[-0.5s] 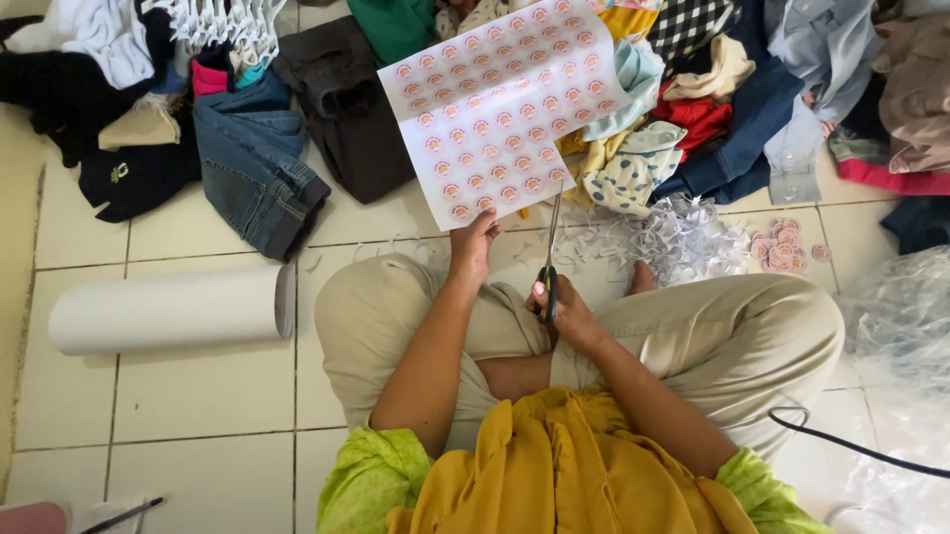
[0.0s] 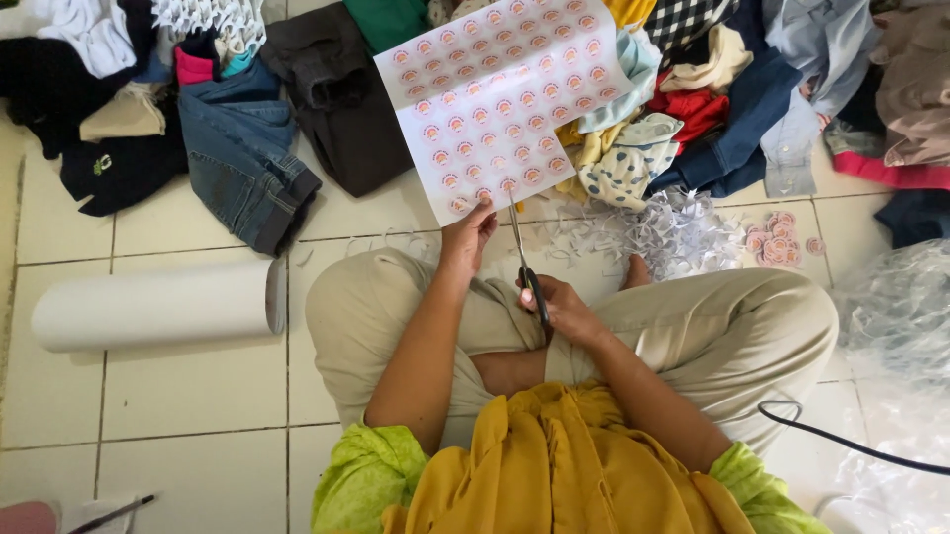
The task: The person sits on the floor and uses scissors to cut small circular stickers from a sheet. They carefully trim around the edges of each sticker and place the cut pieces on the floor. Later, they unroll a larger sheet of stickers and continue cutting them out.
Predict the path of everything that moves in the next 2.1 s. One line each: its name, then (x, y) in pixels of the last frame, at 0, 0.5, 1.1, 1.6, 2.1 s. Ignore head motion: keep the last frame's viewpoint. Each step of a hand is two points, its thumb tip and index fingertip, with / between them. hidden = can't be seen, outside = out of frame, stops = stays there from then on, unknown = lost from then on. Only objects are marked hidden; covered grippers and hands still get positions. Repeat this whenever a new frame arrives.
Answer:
white sheet of round pink stickers: (497, 101) (517, 107) (527, 108) stops
left hand: (492, 202)/(477, 201) (502, 212)/(487, 212) (504, 216)/(489, 212) stops

